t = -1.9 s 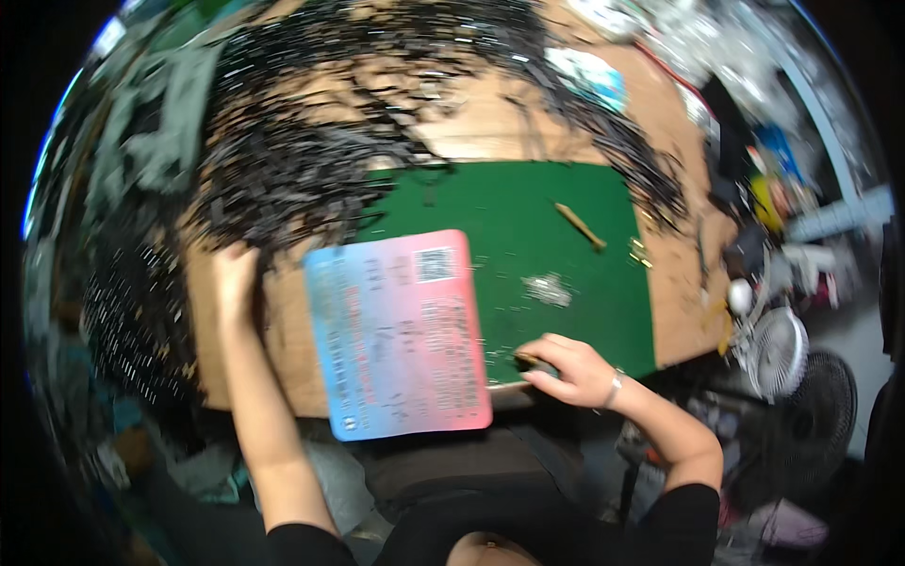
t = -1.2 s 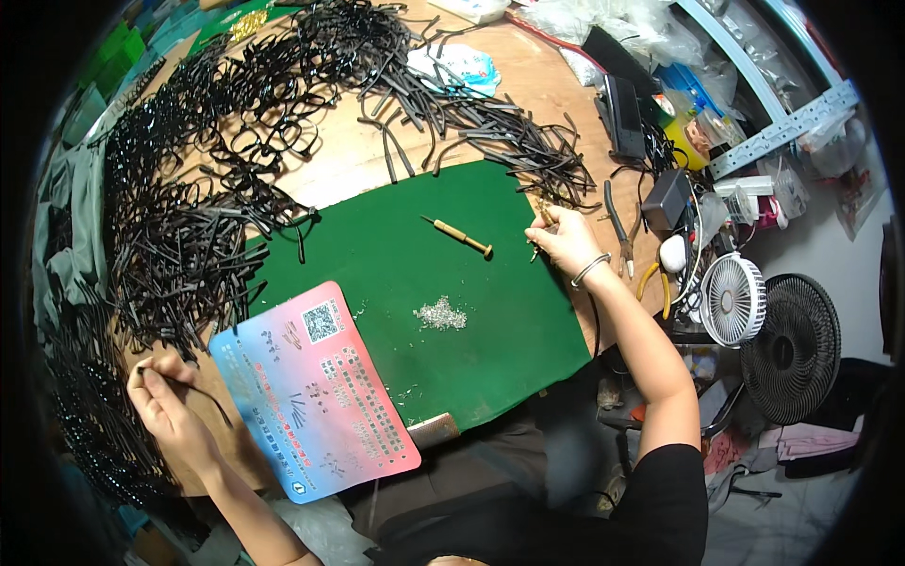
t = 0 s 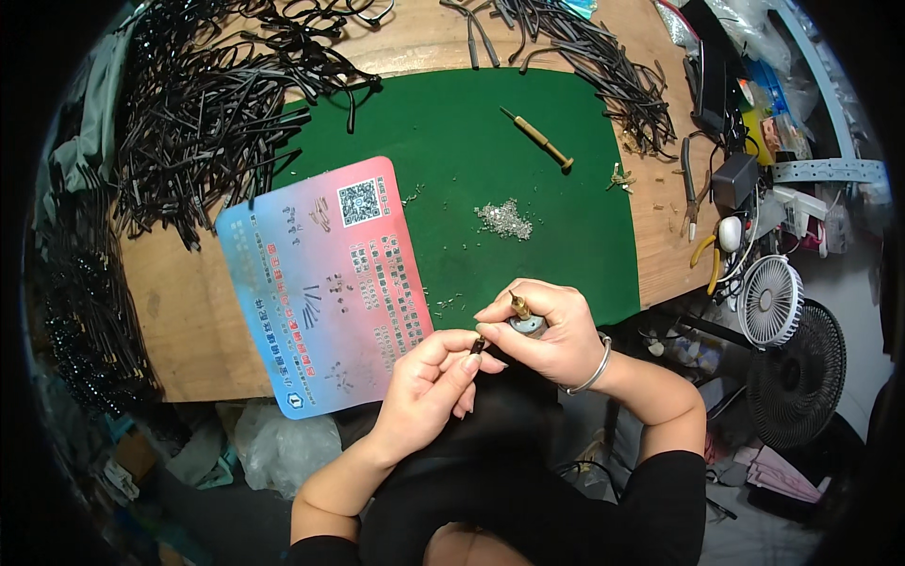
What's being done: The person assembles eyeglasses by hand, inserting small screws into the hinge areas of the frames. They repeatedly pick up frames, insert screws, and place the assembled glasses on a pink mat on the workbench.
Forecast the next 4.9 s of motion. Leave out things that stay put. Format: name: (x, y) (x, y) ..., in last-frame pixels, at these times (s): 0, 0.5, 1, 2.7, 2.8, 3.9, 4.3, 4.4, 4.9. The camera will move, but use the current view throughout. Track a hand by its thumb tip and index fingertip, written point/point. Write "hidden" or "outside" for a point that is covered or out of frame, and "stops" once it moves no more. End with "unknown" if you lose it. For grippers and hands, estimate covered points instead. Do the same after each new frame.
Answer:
small electric screwdriver with brass chuck: (525, 318) (501, 320) (539, 273) (479, 330) (472, 338) (454, 327) (503, 302) (514, 301) (498, 309)
black eyeglass temple arm: (477, 348) (470, 368) (439, 327) (420, 324) (421, 323) (429, 321) (443, 318) (447, 324) (461, 340)
left hand: (468, 354)/(480, 336) (465, 372)/(480, 347) (435, 338)/(440, 310) (418, 331)/(421, 307) (420, 332)/(422, 307) (424, 320)/(428, 294) (442, 322)/(444, 301) (447, 329)/(451, 317) (459, 344)/(467, 340)
right hand: (487, 326)/(483, 314) (474, 352)/(468, 327) (516, 293)/(507, 257) (487, 336)/(461, 307) (481, 346)/(453, 317) (454, 338)/(439, 316) (502, 319)/(495, 285) (504, 316)/(497, 287) (467, 326)/(481, 323)

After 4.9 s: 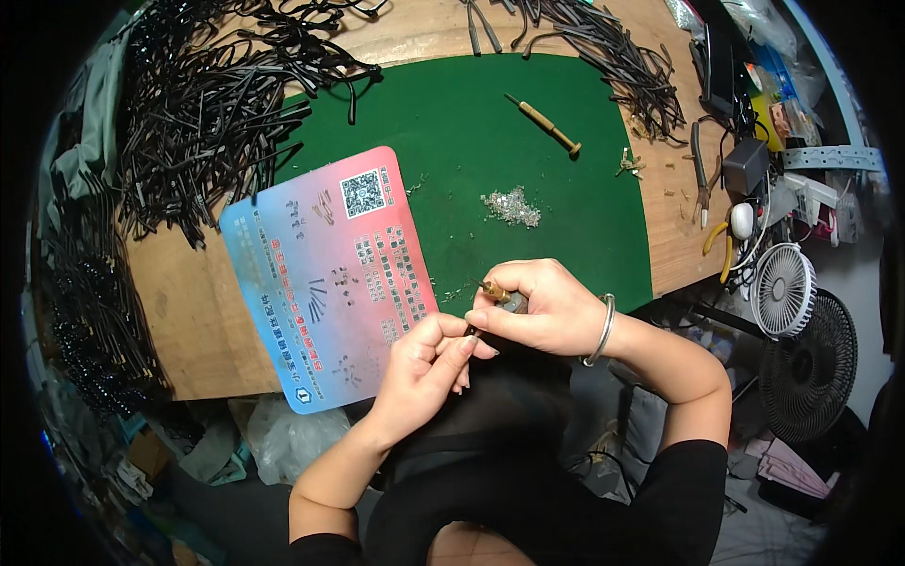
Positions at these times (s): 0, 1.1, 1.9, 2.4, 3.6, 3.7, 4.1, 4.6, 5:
small electric screwdriver with brass chuck: (506, 300) (599, 260) (619, 229) (520, 314) (524, 258) (525, 258) (479, 322) (460, 320) (463, 316)
black eyeglass temple arm: (470, 333) (431, 31) hidden hidden hidden hidden hidden hidden hidden
black eyeglass temple arm: hidden hidden (430, 420) (472, 337) (431, 310) (428, 330) (425, 315) stops
left hand: (468, 337)/(475, 332) (415, 83)/(400, 73) (457, 356)/(469, 334) (469, 344)/(483, 323) (429, 317)/(435, 294) (425, 323)/(432, 301) (426, 319)/(429, 295) (429, 315)/(427, 287) (427, 313)/(427, 285)
right hand: (475, 318)/(489, 315) (570, 259)/(571, 257) (573, 244)/(573, 235) (474, 317)/(474, 303) (506, 277)/(487, 241) (508, 279)/(485, 241) (484, 333)/(459, 303) (461, 327)/(446, 315) (456, 327)/(441, 304)

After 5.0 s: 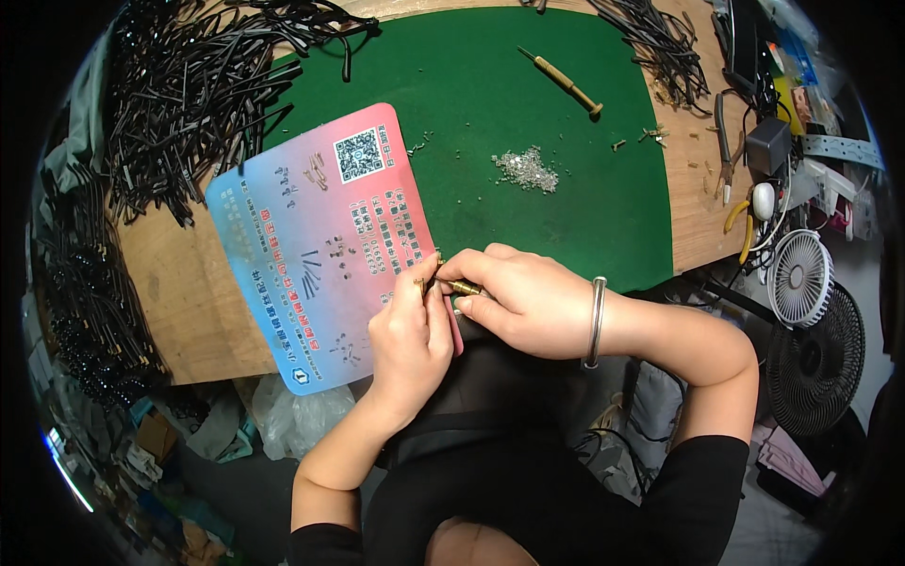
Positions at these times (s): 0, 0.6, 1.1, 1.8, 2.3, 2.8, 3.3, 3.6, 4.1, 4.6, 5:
small electric screwdriver with brass chuck: (471, 290) (490, 238) (393, 80) (426, 125) (492, 298) (516, 281) (537, 286) (538, 286) (536, 283) (492, 277) (490, 275)
black eyeglass temple arm: (428, 290) (389, 337) (386, 353) (419, 341) (420, 328) (429, 332) (448, 330) (459, 330) (465, 330) (448, 339) (455, 338)
black eyeglass frame: (345, 27) (345, 27) (350, 41) (370, 81) (433, 321) (444, 333) (433, 348) (434, 352) (440, 348) (421, 360) (423, 356)
black eyeglass frame: hidden hidden (329, 20) (377, 35) (396, 36) stops
left hand: (431, 287)/(432, 256) (386, 262)/(400, 237) (407, 332)/(406, 282) (385, 278)/(378, 269) (382, 270)/(380, 263) (387, 276)/(386, 267) (398, 282)/(401, 266) (396, 288)/(414, 267) (400, 286)/(416, 265) (406, 273)/(415, 265) (402, 276)/(417, 264)
right hand: (463, 303)/(446, 277) (479, 257)/(477, 229) (400, 89)/(409, 81) (449, 151)/(457, 140) (481, 324)/(475, 273) (506, 320)/(503, 258) (537, 315)/(527, 269) (529, 305)/(500, 275) (528, 300)/(497, 265) (479, 308)/(444, 280) (478, 305)/(440, 278)

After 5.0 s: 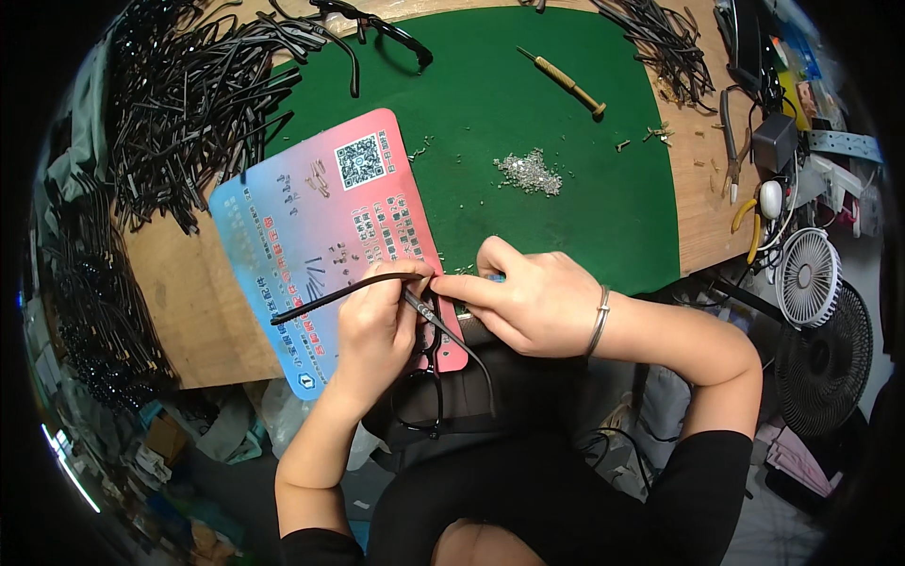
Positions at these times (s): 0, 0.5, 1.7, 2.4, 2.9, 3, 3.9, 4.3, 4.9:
small electric screwdriver with brass chuck: (495, 279) (466, 286) (517, 274) (526, 287) (533, 300) (526, 310) (495, 326) (490, 325) (482, 305)
black eyeglass temple arm: (460, 342) (458, 343) (427, 459) (394, 430) (393, 408) (390, 418) (404, 426) (411, 431) (422, 370)
black eyeglass frame: (427, 361) (429, 358) (412, 283) (404, 270) (405, 271) (404, 271) (409, 268) (412, 266) (390, 271)
left hand: (406, 280)/(421, 268) (414, 281)/(422, 265) (450, 370)/(446, 363) (444, 356)/(435, 351) (445, 353)/(430, 347) (442, 352)/(430, 345) (436, 345)/(431, 345) (445, 346)/(433, 347) (447, 344)/(447, 342)
right hand: (483, 309)/(444, 282) (477, 297)/(453, 265) (514, 293)/(479, 266) (509, 309)/(480, 284) (515, 326)/(484, 306) (507, 340)/(478, 322) (494, 345)/(461, 328) (488, 343)/(464, 322) (499, 326)/(483, 286)

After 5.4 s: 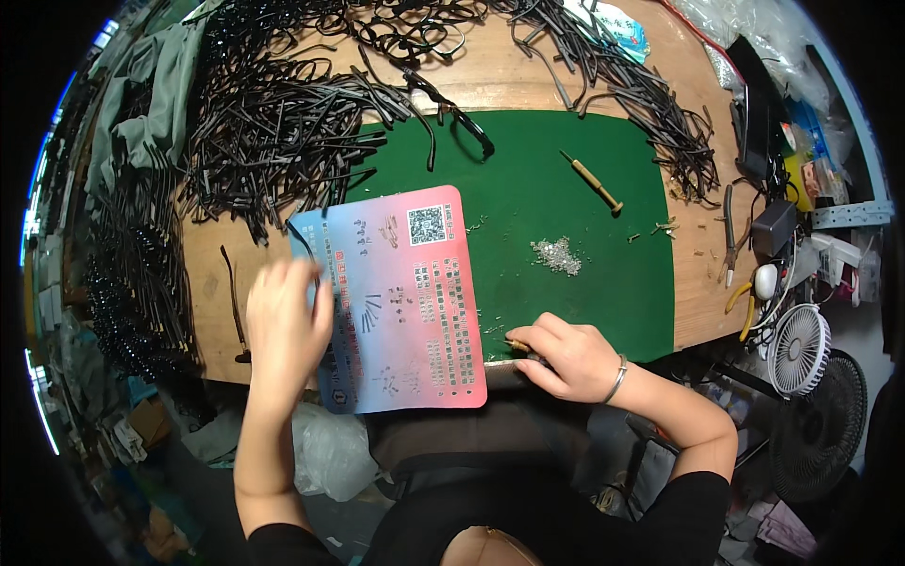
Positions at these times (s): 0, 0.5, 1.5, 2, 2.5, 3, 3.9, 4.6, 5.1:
small electric screwdriver with brass chuck: (526, 350) (526, 348) (619, 318) (553, 359) (553, 364) (536, 362) (581, 301) (572, 306) (493, 357)
black eyeglass frame: (262, 357) (280, 358) stops
black eyeglass temple arm: hidden hidden (461, 349) (496, 398) (456, 432) (499, 401) (467, 341) (460, 350) (464, 345)
left hand: (325, 278)/(318, 273) (353, 210)/(361, 195) (466, 361)/(462, 319) (495, 409)/(509, 386) (497, 402)/(514, 388) (499, 406)/(518, 379) (467, 348)/(473, 320) (458, 359)/(466, 333) (467, 350)/(468, 327)
right hand: (521, 365)/(517, 338) (520, 362)/(518, 335) (594, 330)/(591, 320) (523, 383)/(520, 373) (530, 384)/(526, 372) (508, 393)/(506, 372) (561, 325)/(556, 291) (556, 327)/(542, 289) (502, 373)/(486, 347)

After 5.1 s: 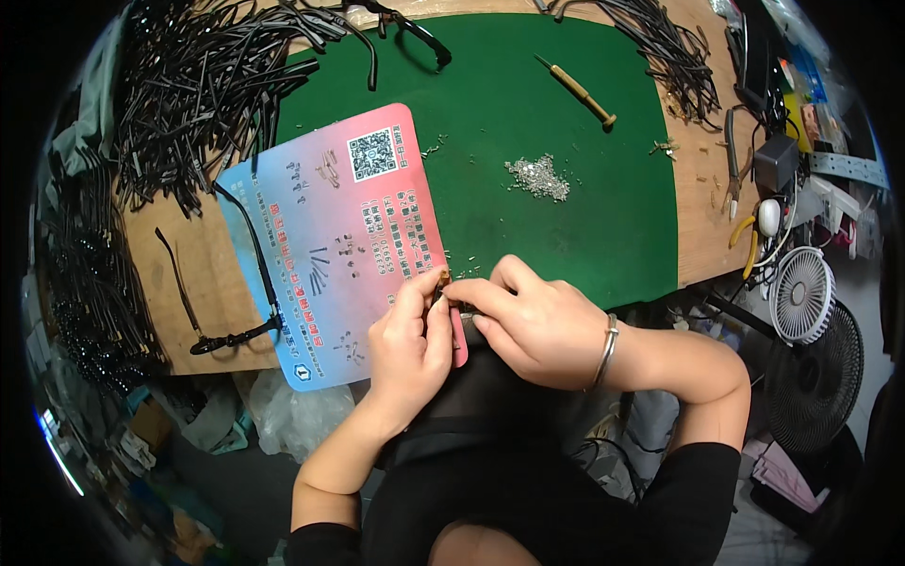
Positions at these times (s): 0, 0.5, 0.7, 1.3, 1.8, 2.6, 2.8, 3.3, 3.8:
small electric screwdriver with brass chuck: (474, 307) (480, 303) (471, 300) (515, 265) (546, 275) (673, 156) (667, 249) (570, 299) (532, 280)
black eyeglass temple arm: (438, 293) (440, 301) (437, 297) (464, 274) outside hidden hidden hidden hidden
black eyeglass temple arm: hidden hidden hidden hidden hidden (424, 394) (455, 367) (472, 410) (483, 322)
left hand: (442, 299)/(441, 272) (443, 294)/(443, 264) (440, 292)/(442, 262) (452, 268)/(458, 237) (507, 12)/(519, 5) (450, 306)/(462, 279) (485, 319)/(497, 293) (503, 330)/(516, 309) (487, 327)/(506, 299)
right hand: (486, 325)/(464, 294) (478, 314)/(460, 291) (471, 308)/(453, 287) (516, 294)/(504, 248) (538, 294)/(524, 262) (651, 159)/(663, 157) (623, 247)/(627, 228) (518, 298)/(521, 291) (496, 300)/(496, 281)

